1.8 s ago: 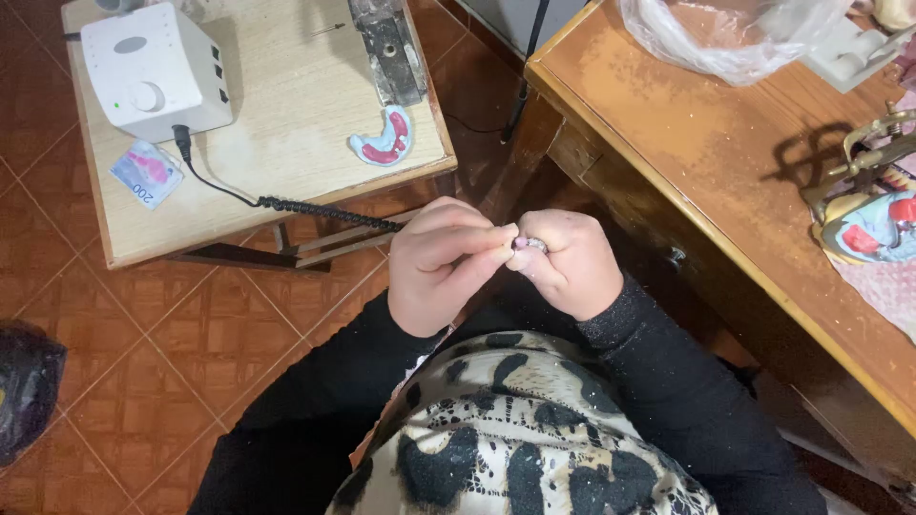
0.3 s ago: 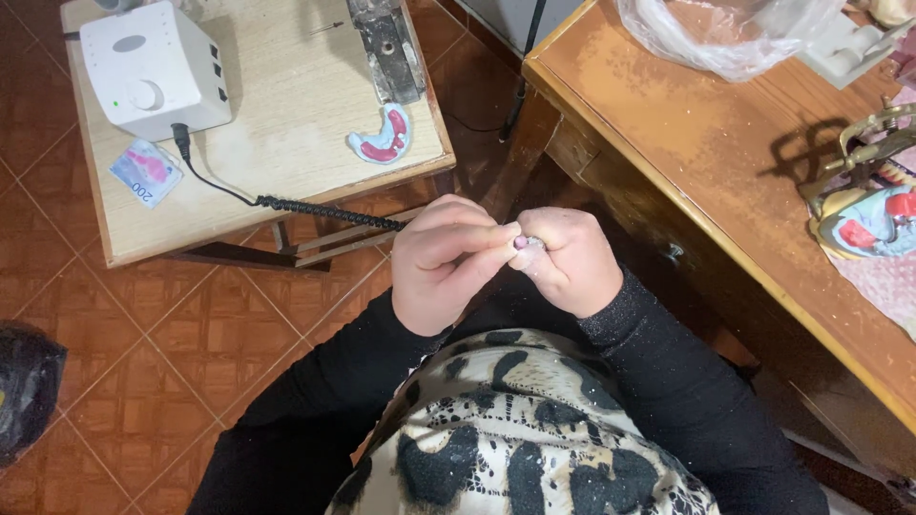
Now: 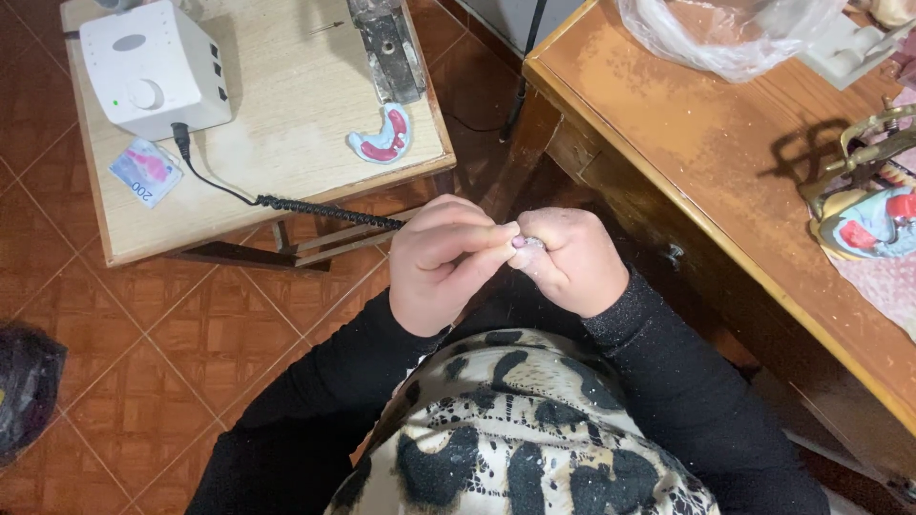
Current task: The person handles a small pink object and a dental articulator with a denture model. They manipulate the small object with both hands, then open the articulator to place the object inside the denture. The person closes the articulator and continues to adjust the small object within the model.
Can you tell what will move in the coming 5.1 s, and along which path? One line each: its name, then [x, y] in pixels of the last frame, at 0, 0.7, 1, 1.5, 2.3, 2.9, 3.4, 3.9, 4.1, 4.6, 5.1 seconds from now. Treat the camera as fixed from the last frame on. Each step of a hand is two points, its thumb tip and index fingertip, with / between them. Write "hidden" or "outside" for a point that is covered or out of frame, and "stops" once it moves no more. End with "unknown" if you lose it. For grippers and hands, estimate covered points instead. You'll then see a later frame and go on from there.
small denture tooth: [514, 240] [513, 239] [511, 254] [509, 257] [507, 255] [506, 254] [508, 238] [509, 240] [509, 235] [491, 255] hidden
black corded rotary handpiece: [537, 243] [536, 241] [535, 251] [534, 254] [534, 252] [531, 252] [557, 235] [539, 261] [536, 256] [521, 249] [550, 255]
left hand: [506, 248]/[512, 233] [506, 248]/[511, 231] [511, 259]/[511, 242] [508, 263]/[510, 248] [503, 260]/[503, 246] [505, 261]/[505, 246] [504, 245]/[498, 228] [497, 251]/[496, 240] [500, 249]/[498, 237] [480, 263]/[479, 254] [299, 121]/[299, 115]
right hand: [505, 249]/[529, 252] [502, 253]/[535, 249] [504, 266]/[536, 258] [502, 273]/[532, 259] [498, 270]/[540, 252] [497, 270]/[529, 253] [513, 237]/[511, 245] [515, 239]/[510, 246] [517, 234]/[510, 241] [498, 261]/[495, 260] [526, 210]/[526, 240]

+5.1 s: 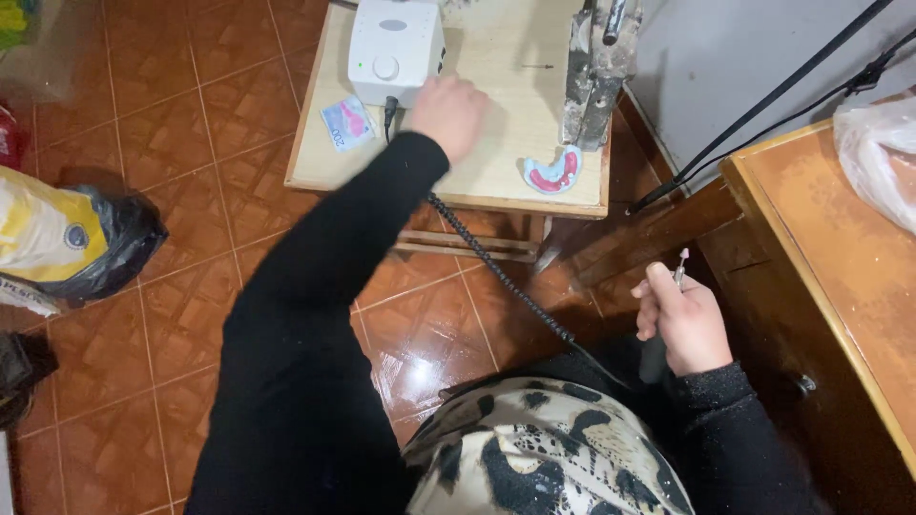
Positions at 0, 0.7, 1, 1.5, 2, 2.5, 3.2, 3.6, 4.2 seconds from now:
black corded rotary handpiece: [664, 318] [663, 291] [669, 252] [437, 114] [448, 110] stops
left hand: [474, 112]/[474, 107] [550, 232]/[543, 236] [610, 314]/[612, 323] [444, 154]/[439, 147] [542, 177]/[534, 179] outside outside outside outside
right hand: [654, 268]/[640, 295] [649, 245]/[641, 258] [643, 230]/[665, 195] [712, 347]/[730, 286] [704, 362]/[706, 337] [901, 459]/[878, 446] outside outside outside

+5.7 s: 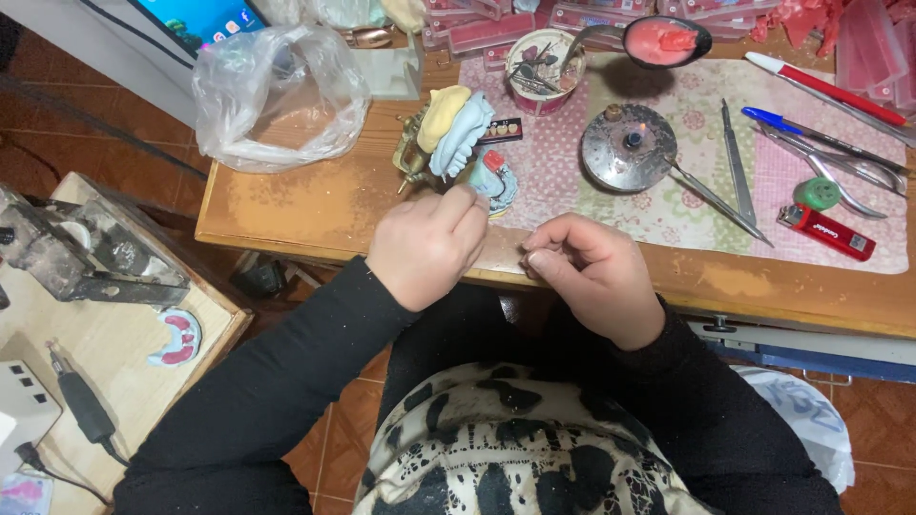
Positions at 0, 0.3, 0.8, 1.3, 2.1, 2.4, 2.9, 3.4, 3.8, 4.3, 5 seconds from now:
brass articulator with blue dental casts: [455, 149] [455, 149] [455, 149] [440, 161] outside [123, 307] [445, 242] [489, 260] stops
left hand: [478, 228]/[479, 208] [472, 230]/[473, 214] [445, 243]/[443, 217] [443, 166]/[417, 51] outside [53, 323]/outside [433, 198]/[417, 128] [475, 214]/[491, 171] [481, 219]/[538, 179] [486, 216]/[543, 183] [492, 228]/[541, 181]
right hand: [536, 258]/[531, 251] [534, 258]/[530, 249] [547, 249]/[551, 261] [490, 301]/[514, 236] [239, 348]/[209, 306] [311, 337]/[275, 271] [457, 343]/[497, 179] [481, 344]/[545, 161] [489, 338]/[520, 173] [487, 331]/[518, 180] [475, 319]/[515, 182]

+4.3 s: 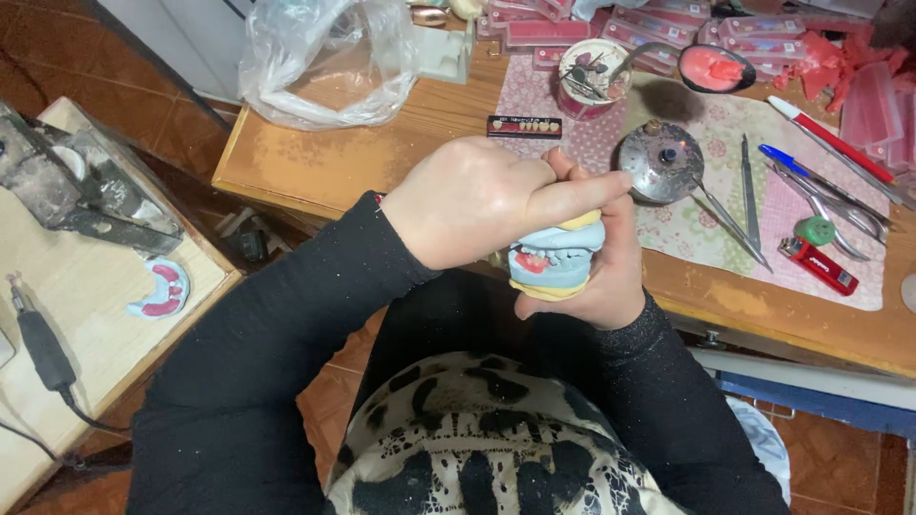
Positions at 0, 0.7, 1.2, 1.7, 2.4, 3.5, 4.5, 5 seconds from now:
brass articulator with blue dental casts: [555, 252] [553, 246] [557, 237] [526, 167] [495, 148] stops
left hand: [550, 203]/[622, 177] [551, 216]/[622, 175] [556, 198]/[634, 164] [502, 142]/[543, 74] [459, 188]/[421, 139] [526, 220]/[524, 212] [519, 206]/[525, 214] [524, 214]/[522, 214]
right hand: [526, 316]/[578, 175] [512, 304]/[579, 176] [517, 293]/[583, 153] [518, 240]/[540, 164] [524, 233]/[552, 152] [527, 226]/[556, 154] stops

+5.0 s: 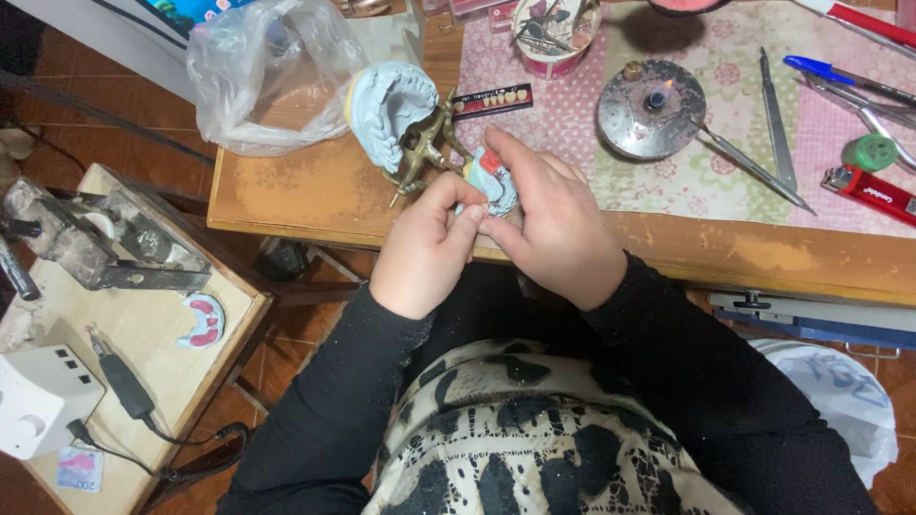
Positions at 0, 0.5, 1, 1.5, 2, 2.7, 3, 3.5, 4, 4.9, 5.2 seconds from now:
brass articulator with blue dental casts: [431, 143] [433, 143] [415, 151] [422, 154] [423, 155] [418, 152] [408, 150] [411, 157] [412, 219] [390, 194] [367, 152]
translucent plastic bottle with nozzle: outside outside outside outside outside outside outside outside [490, 261] [578, 232] outside
left hand: [480, 209]/[481, 208] [466, 230]/[454, 214] [324, 230]/[278, 188] [444, 267]/[438, 244] [437, 266]/[431, 246] [364, 186]/[245, 101] [414, 170]/[382, 72] [408, 143]/[387, 104] [405, 183]/[371, 173] [373, 173]/[343, 160] [375, 146]/[353, 105]
right hand: [483, 220]/[496, 133] [487, 221]/[490, 169] [460, 228]/[470, 204] [461, 227]/[473, 213] [464, 230]/[477, 217] [460, 236]/[471, 197] [581, 239]/[600, 219] outside [530, 266]/[576, 182] [559, 246]/[613, 162] outside

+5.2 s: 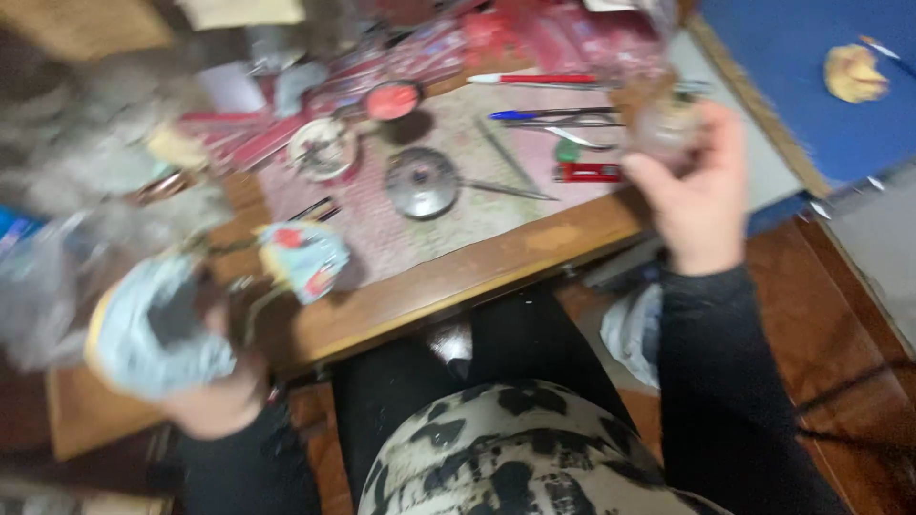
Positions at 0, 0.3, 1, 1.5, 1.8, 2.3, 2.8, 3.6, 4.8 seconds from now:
brass articulator with blue dental casts: [218, 298] [256, 254] [233, 262] [239, 276] [254, 252] [292, 278] [338, 287] [361, 288] [361, 298]
translucent plastic bottle with nozzle: [667, 130] [454, 255] [379, 297] [619, 118] [698, 99] [599, 169] [599, 169] [599, 169] hidden
left hand: [222, 289]/[185, 265] [245, 257]/[201, 220] [222, 264]/[195, 235] [219, 266]/[221, 255] [234, 244]/[223, 233] [250, 274]/[241, 230] [279, 258]/[292, 233] [328, 249]/[327, 243] [386, 336]/[328, 252]
right hand: [628, 162]/[678, 114] [457, 282]/[481, 215] [401, 311]/[412, 254] [588, 154]/[629, 101] [677, 114]/[712, 71] [406, 358]/[361, 224] [366, 373]/[348, 196] [377, 360]/[355, 221] [376, 363]/[351, 236]

